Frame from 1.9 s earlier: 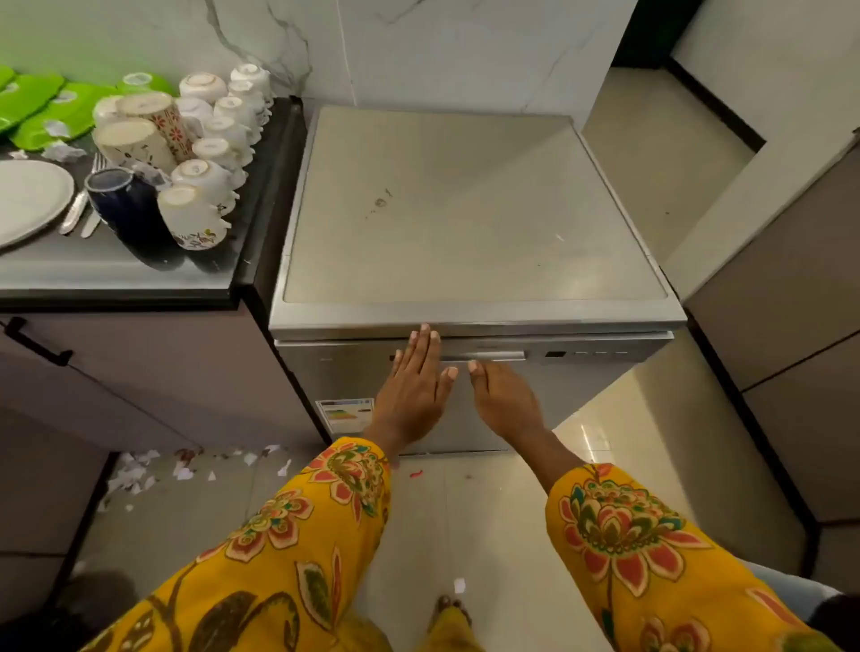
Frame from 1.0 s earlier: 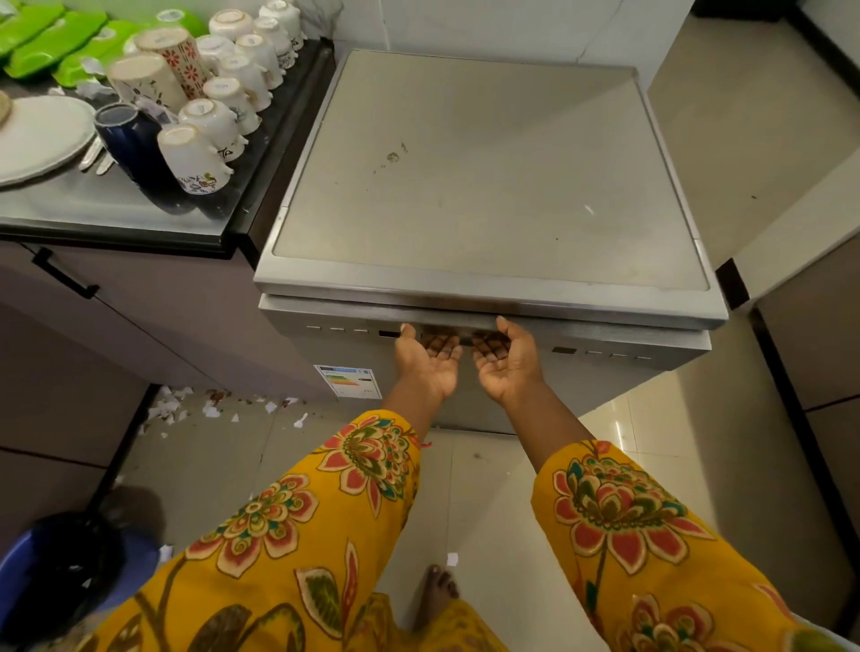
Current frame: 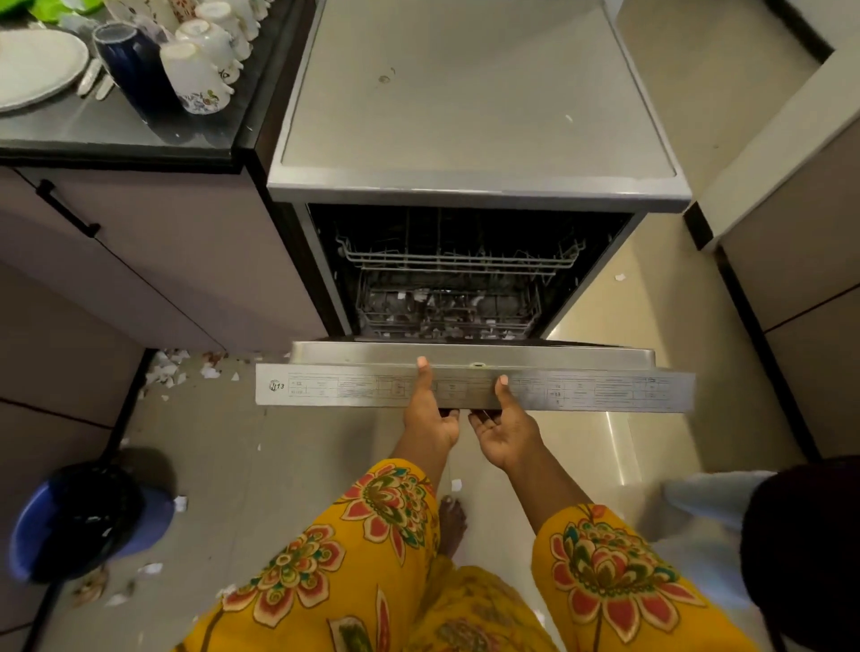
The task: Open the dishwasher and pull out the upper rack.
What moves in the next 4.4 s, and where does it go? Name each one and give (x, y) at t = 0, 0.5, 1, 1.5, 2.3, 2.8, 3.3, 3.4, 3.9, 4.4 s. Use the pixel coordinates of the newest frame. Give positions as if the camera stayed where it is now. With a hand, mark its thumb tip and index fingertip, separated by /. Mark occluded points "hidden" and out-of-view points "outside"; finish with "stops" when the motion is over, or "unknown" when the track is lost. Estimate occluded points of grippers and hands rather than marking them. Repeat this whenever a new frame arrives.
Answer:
silver dishwasher door: (473, 379) (471, 400) (467, 419) (467, 422) (461, 422) (459, 441) (454, 457) stops
left hand: (430, 357)/(433, 384) (436, 408)/(431, 430) (438, 469)/(425, 483) (450, 513)/(432, 502) (442, 504)/(445, 451) (435, 563)/(441, 507) (431, 621)/(437, 555) (432, 628)/(437, 561) (432, 633)/(434, 574) (437, 615)/(430, 579)
right hand: (493, 379)/(487, 390) (489, 443)/(482, 438) (489, 496)/(483, 494) (465, 489)/(472, 470) (473, 493)/(469, 452) (460, 531)/(461, 518) (464, 576)/(455, 549) (464, 602)/(459, 566) (451, 609)/(451, 576) (450, 611)/(452, 580)

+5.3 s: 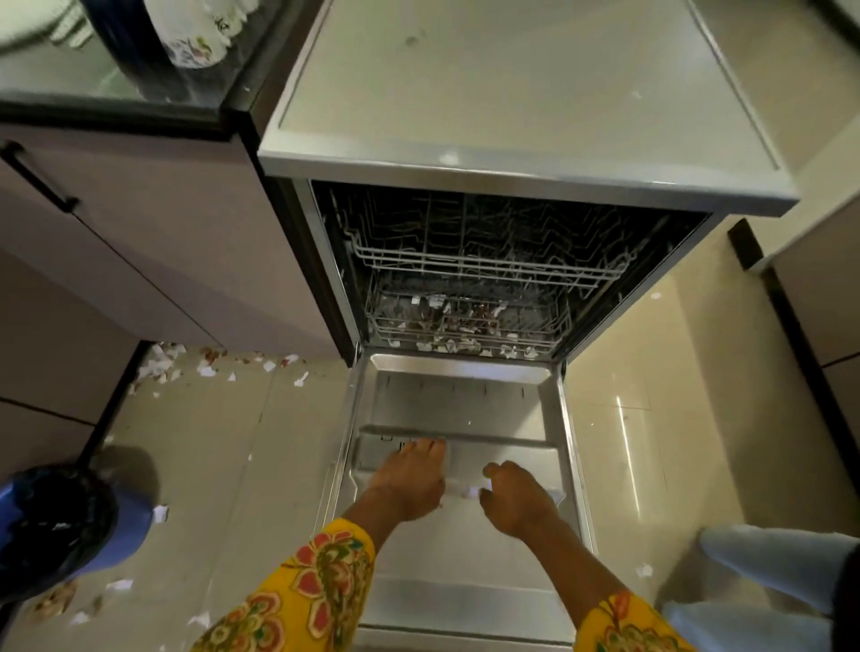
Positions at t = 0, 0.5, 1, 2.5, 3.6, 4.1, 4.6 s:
upper wire dishwasher rack: (486, 245) (486, 245) (491, 251) (491, 305) (481, 346) stops
left hand: (443, 471)/(444, 437) (473, 338)/(467, 329) (471, 277)/(457, 241) (437, 387)/(451, 377) (421, 455)/(439, 440) (424, 453)/(437, 441) (431, 462)/(431, 453)
right hand: (482, 486)/(485, 473) (508, 352)/(512, 354) (514, 290)/(531, 252) (540, 394)/(536, 385) (534, 463)/(532, 453) (530, 465)/(530, 456) (522, 461)/(522, 454)

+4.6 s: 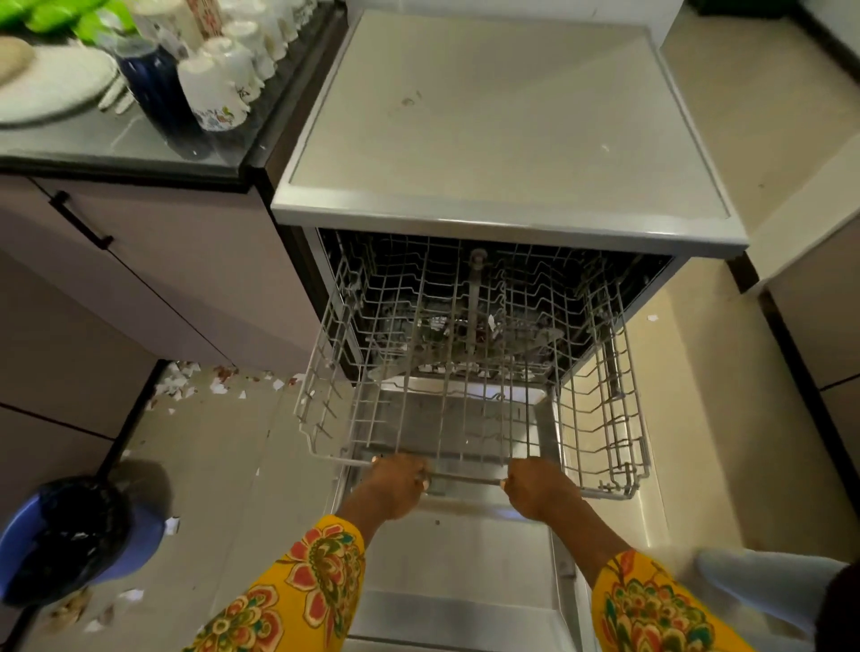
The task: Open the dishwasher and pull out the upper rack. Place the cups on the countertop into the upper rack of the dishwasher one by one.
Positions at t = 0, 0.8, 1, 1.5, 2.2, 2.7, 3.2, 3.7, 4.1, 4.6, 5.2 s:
white cup with dark floral pattern: (212, 93) (212, 93) (212, 93) (212, 93) (212, 93) (212, 93) (212, 93) (210, 86) (200, 98) (197, 133) (266, 221)
left hand: (422, 477)/(423, 469) (356, 417)/(351, 397) (297, 416)/(299, 394) (41, 383)/(60, 344) outside (95, 139)/(98, 123) (162, 92)/(167, 84) (191, 82)/(209, 74) (194, 102)/(215, 96) (195, 139)/(219, 132) (267, 230)/(291, 222)
right hand: (505, 477)/(507, 471) (403, 433)/(419, 422) (340, 438)/(362, 426) (86, 415)/(145, 422) (43, 262)/(104, 285) (149, 146)/(191, 153) (174, 102)/(221, 91) (182, 90)/(233, 69) (168, 102)/(222, 84) (177, 147)/(232, 131) (254, 246)/(313, 234)

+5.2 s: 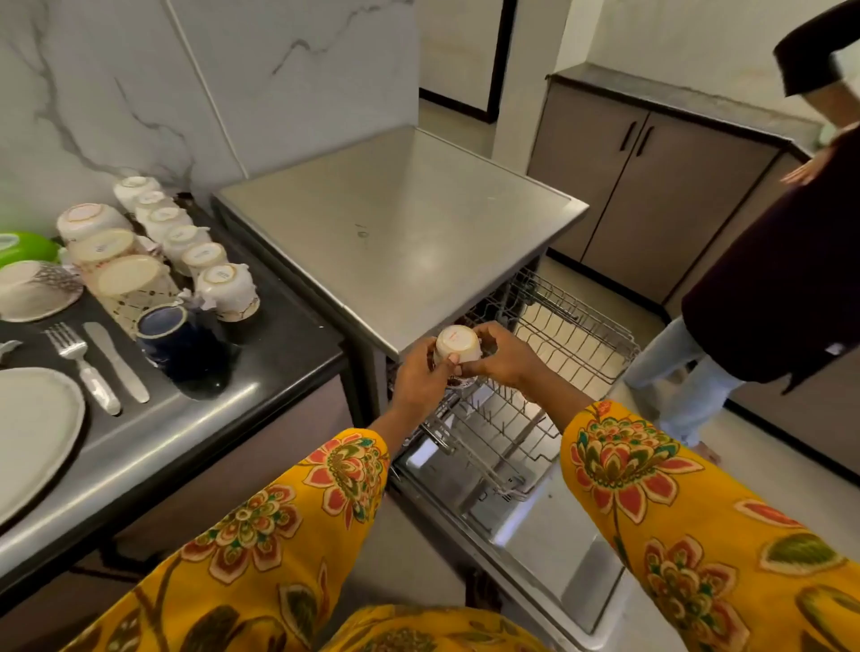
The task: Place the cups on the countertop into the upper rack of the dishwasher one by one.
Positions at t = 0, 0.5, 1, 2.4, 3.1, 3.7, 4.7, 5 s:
white cup with dark floral pattern: (458, 347) (515, 384) (524, 422) (517, 439) stops
round white teacup with gold ring: (227, 290) (227, 290) (227, 290) (227, 290) (227, 290) (227, 290) (248, 295) (280, 310)
left hand: (458, 354)/(443, 344) (517, 394)/(502, 383) (528, 430)/(512, 419) (506, 437)/(500, 426) (395, 383)/(411, 388) (222, 307)/(242, 307) (252, 301)/(224, 296) (274, 318)/(252, 312)
right hand: (455, 372)/(469, 338) (515, 403)/(522, 377) (537, 433)/(534, 413) (537, 420)/(529, 417) (421, 393)/(425, 409) (282, 293)/(272, 311) (251, 278)/(258, 266) (281, 292)/(287, 282)

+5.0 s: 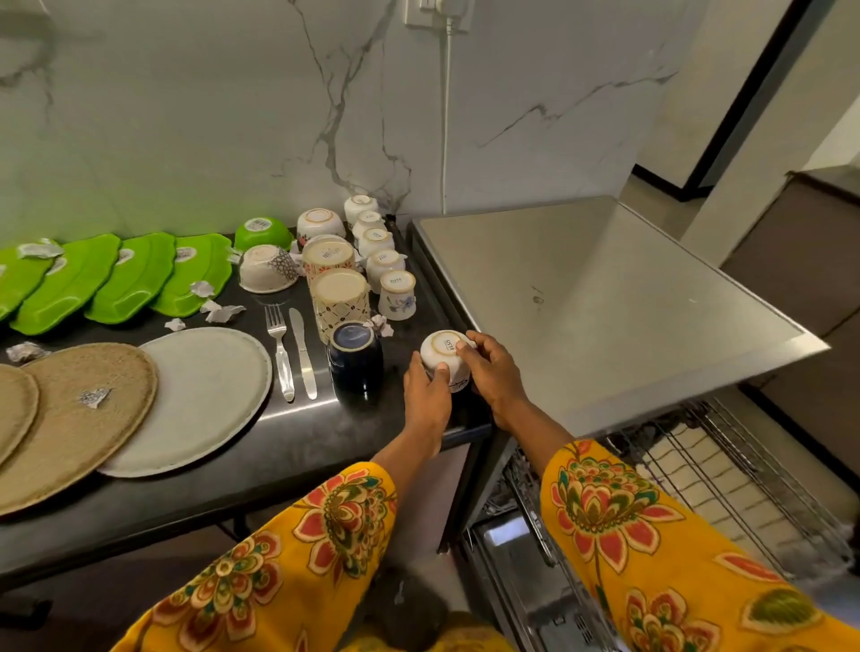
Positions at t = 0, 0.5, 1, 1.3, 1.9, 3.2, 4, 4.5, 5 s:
round white teacup with gold ring: (446, 356) (516, 405) (598, 441) (623, 464) (631, 494) (597, 546) (599, 534) stops
left hand: (441, 364)/(421, 349) (507, 415)/(499, 395) (603, 456)/(579, 422) (634, 478)/(602, 445) (633, 487)/(631, 483) (599, 525)/(605, 529) (567, 511)/(579, 513) (488, 467)/(513, 469) (396, 377)/(418, 370)
right hand: (458, 344)/(463, 333) (531, 402)/(534, 390) (624, 433)/(627, 435) (656, 455)/(659, 458) (667, 486)/(658, 479) (623, 540)/(613, 529) (595, 529)/(585, 534) (510, 467)/(508, 483) (454, 379)/(449, 399)

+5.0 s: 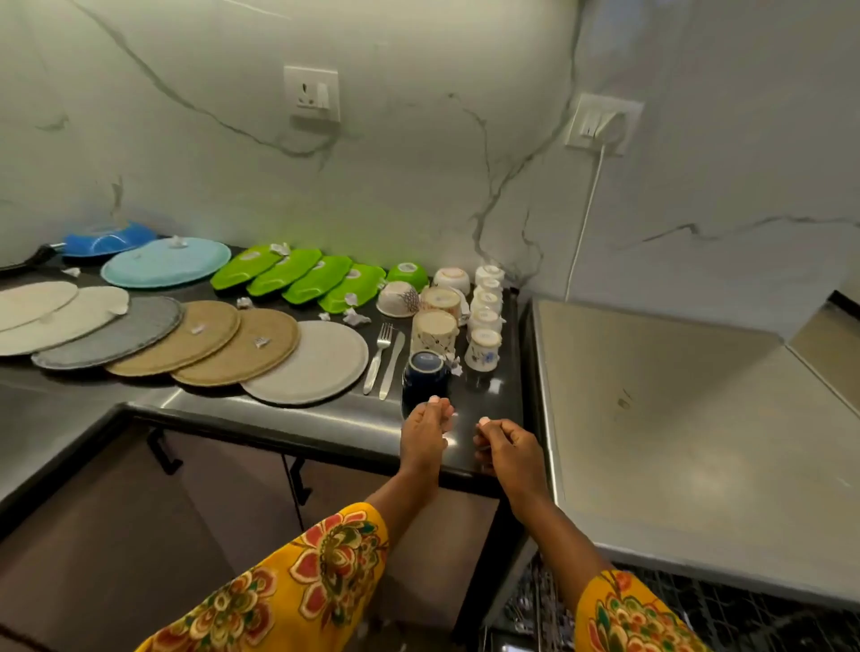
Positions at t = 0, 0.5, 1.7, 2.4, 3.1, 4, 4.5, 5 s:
white cup with blue flowers: (484, 350) (484, 350) (492, 347) (507, 407) (627, 496) (659, 634) (621, 632) (615, 643)
left hand: (435, 398)/(456, 402) (432, 330)/(445, 330) (480, 328)/(491, 341) (494, 390)/(494, 387) (611, 478)/(614, 467) (653, 630)/(664, 620) (613, 620)/(621, 608) (607, 635)/(614, 627)
right hand: (483, 422)/(472, 437) (474, 352)/(467, 359) (495, 346)/(491, 337) (518, 407)/(524, 391) (656, 497)/(652, 483) (689, 646)/(678, 630) (640, 639)/(631, 623) (630, 640)/(623, 635)

